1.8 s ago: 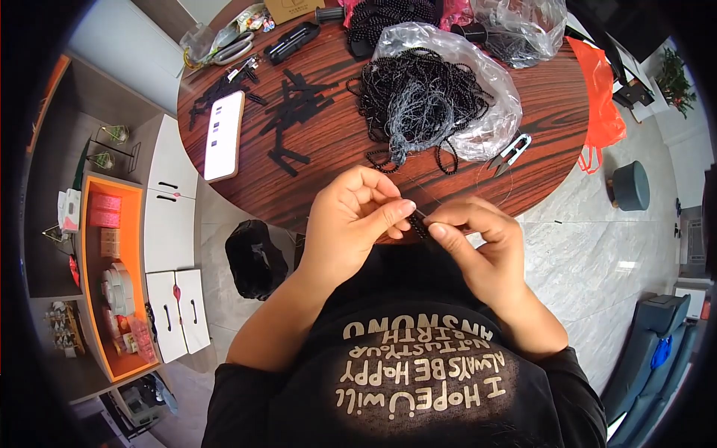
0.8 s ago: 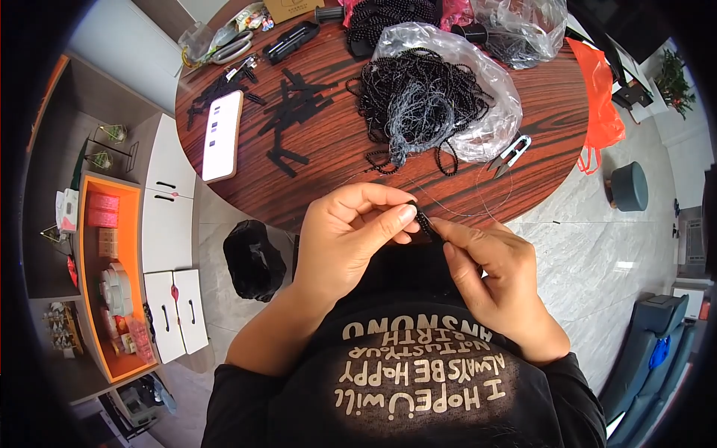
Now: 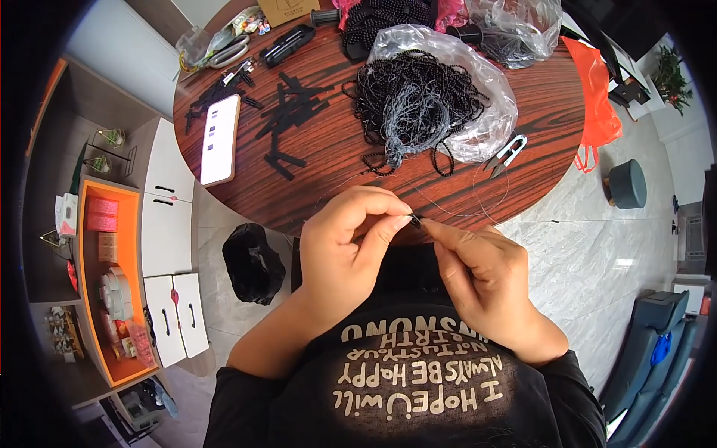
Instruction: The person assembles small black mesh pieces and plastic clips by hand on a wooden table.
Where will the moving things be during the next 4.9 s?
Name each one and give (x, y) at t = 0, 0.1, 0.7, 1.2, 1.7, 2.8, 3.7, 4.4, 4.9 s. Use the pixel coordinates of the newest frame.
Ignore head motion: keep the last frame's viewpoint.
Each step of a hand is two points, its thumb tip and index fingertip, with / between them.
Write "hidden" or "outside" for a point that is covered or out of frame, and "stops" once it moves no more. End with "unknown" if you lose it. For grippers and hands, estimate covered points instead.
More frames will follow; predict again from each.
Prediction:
black beaded hair clip: (416, 223) (415, 220) (417, 229) (419, 236) (424, 243) (338, 258) hidden (410, 198) (441, 216)
left hand: (401, 223)/(402, 212) (397, 220)/(400, 212) (414, 234)/(421, 233) (398, 224)/(397, 210) (408, 230)/(406, 218) (329, 222)/(326, 218) (353, 238)/(362, 234) (390, 222)/(397, 215) (412, 234)/(416, 232)
right hand: (448, 254)/(430, 230) (444, 251)/(430, 228) (439, 218)/(438, 207) (587, 152)/(589, 146) (608, 180)/(602, 180) (587, 169)/(577, 147) (663, 180)/(656, 161) (452, 248)/(448, 226) (430, 239)/(429, 206)

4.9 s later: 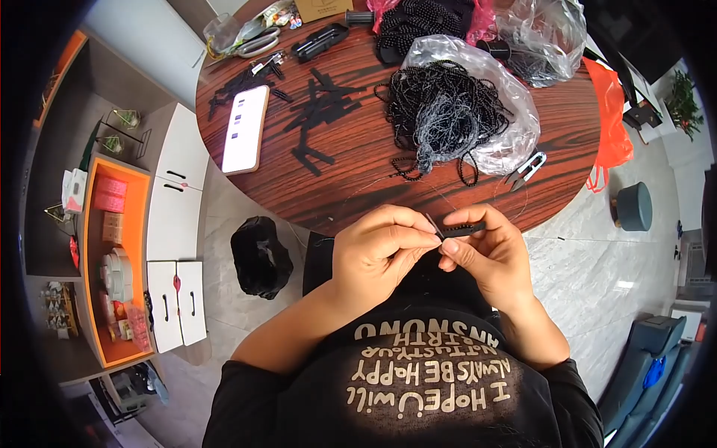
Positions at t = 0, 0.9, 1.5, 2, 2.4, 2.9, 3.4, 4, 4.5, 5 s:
black beaded hair clip: (459, 230) (448, 239) (461, 224) (445, 243) (460, 224) (424, 221) (426, 223) (472, 198) (524, 218) (519, 212)
sewing needle with clear thread: (434, 225) (424, 229) (435, 210) (437, 209) (438, 209) (429, 224) (415, 220) hidden hidden hidden
left hand: (429, 244)/(434, 242) (416, 251)/(418, 246) (426, 246)/(430, 243) (406, 214)/(413, 213) (418, 261)/(422, 255) (413, 261)/(422, 255) (386, 249)/(410, 235) (382, 268)/(400, 255) (217, 155)/(221, 135) (223, 170)/(233, 154)
right hand: (446, 251)/(448, 218) (436, 250)/(437, 237) (445, 233)/(447, 219) (437, 251)/(435, 237) (443, 236)/(446, 206) (433, 235)/(429, 208) (428, 239)/(424, 221) (470, 213)/(468, 199) (526, 230)/(527, 218) (522, 227)/(523, 216)

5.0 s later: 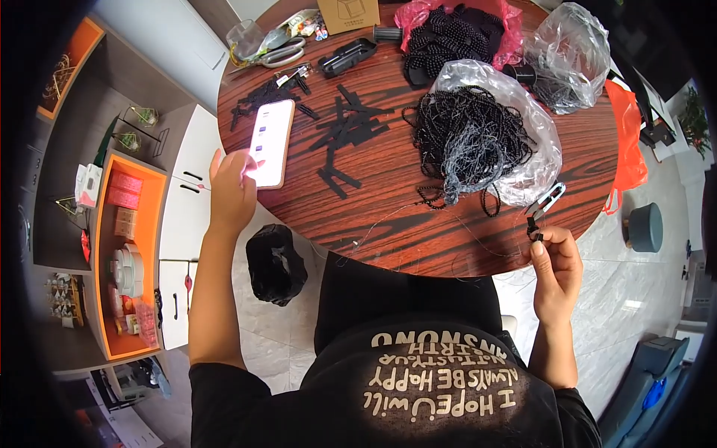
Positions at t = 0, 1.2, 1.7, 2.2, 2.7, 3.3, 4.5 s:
black beaded hair clip: (534, 231) hidden (458, 268) (442, 266) (438, 266) (434, 258) hidden
left hand: (244, 178)/(254, 162) (242, 168)/(253, 156) (380, 258)/(382, 236) (415, 237)/(414, 230) (265, 59)/(281, 52) outside (374, 250)/(376, 256)

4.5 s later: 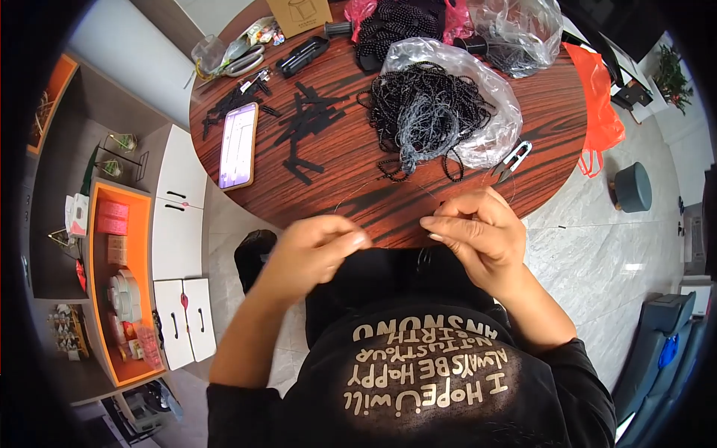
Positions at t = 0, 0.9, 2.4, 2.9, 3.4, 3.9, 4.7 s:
black beaded hair clip: hidden (419, 215) (381, 205) (430, 237) (432, 237) (420, 222) (423, 230)
sewing needle with clear thread: hidden hidden hidden (446, 206) (447, 209) (425, 238) (427, 243)
left hand: (354, 240)/(358, 246) (402, 226)/(409, 216) (367, 225)/(374, 202) (417, 255)/(424, 228) (411, 254)/(422, 227) (394, 237)/(408, 215) (397, 242)/(414, 224)
right hand: (434, 236)/(428, 223) (410, 247)/(414, 237) (597, 180)/(593, 177) (446, 228)/(451, 239) (446, 236)/(451, 244) (446, 252)/(442, 240) (439, 257)/(431, 244)

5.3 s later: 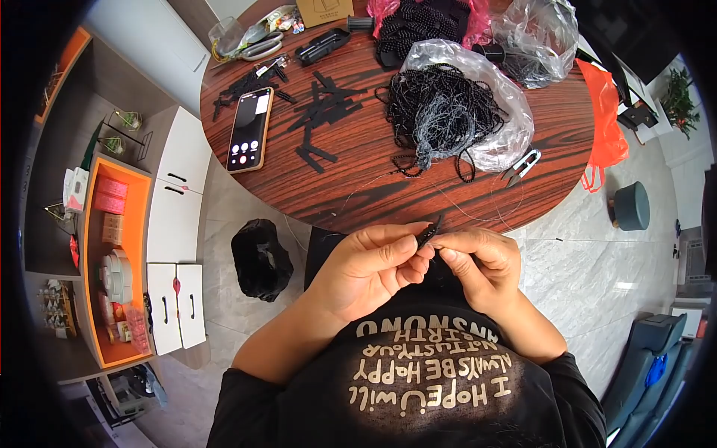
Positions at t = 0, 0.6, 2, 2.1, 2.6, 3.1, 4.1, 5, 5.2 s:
black beaded hair clip: (427, 234) (460, 262) (328, 131) (317, 126) (338, 139) (431, 207) (454, 215) (394, 163) (392, 161)
sewing needle with clear thread: (434, 245) hidden hidden hidden (613, 255) hidden hidden hidden (640, 301)
left hand: (404, 248)/(425, 228) (427, 265)/(445, 246) (323, 146)/(321, 134) (317, 142)/(314, 130) (327, 149)/(325, 136) (411, 214)/(413, 194) (429, 228)/(438, 212) (377, 179)/(379, 166) (379, 179)/(379, 164)
right hand: (441, 253)/(434, 244) (459, 258)/(473, 235) (620, 240)/(604, 250) (609, 243)/(593, 253) (615, 267)/(600, 279) (470, 215)/(469, 216) (472, 206)/(467, 213) (651, 315)/(651, 301) (625, 328)/(616, 319)

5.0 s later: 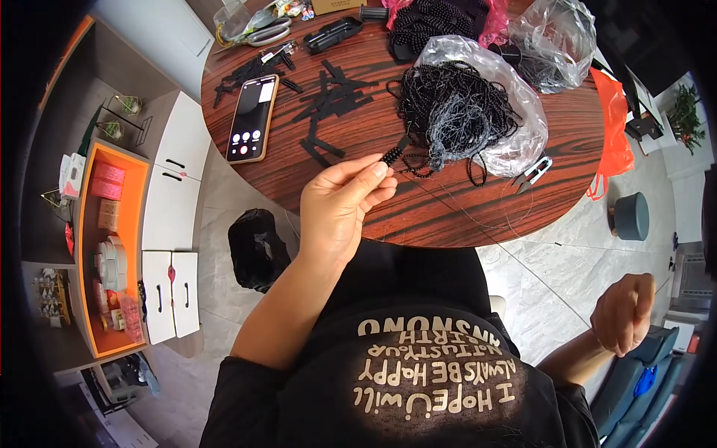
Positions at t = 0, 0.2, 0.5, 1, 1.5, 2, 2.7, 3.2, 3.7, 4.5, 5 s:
black beaded hair clip: (392, 156) (390, 154) (383, 144) (361, 130) (404, 161) (424, 195) (426, 197) (441, 204) (443, 247) (431, 213) (443, 227)
sewing needle with clear thread: hidden (631, 309) hidden hidden hidden (429, 221) (430, 216) (431, 212) (434, 244) hidden hidden
left hand: (374, 170)/(377, 158) (376, 170)/(378, 156) (368, 163)/(370, 148) (349, 150)/(350, 136) (387, 179)/(386, 160) (408, 218)/(407, 192) (409, 218)/(408, 200) (414, 222)/(422, 209) (416, 250)/(426, 244) (414, 229)/(413, 214) (418, 241)/(423, 225)
right hand: (642, 324)/(642, 309) (615, 335)/(606, 325) (646, 284)/(636, 274) (642, 238)/(637, 223) (562, 258)/(566, 234) (443, 241)/(433, 215) (443, 238)/(431, 214) (455, 217)/(458, 216) (440, 227)/(442, 229) (609, 205)/(610, 206) (580, 200)/(577, 195)

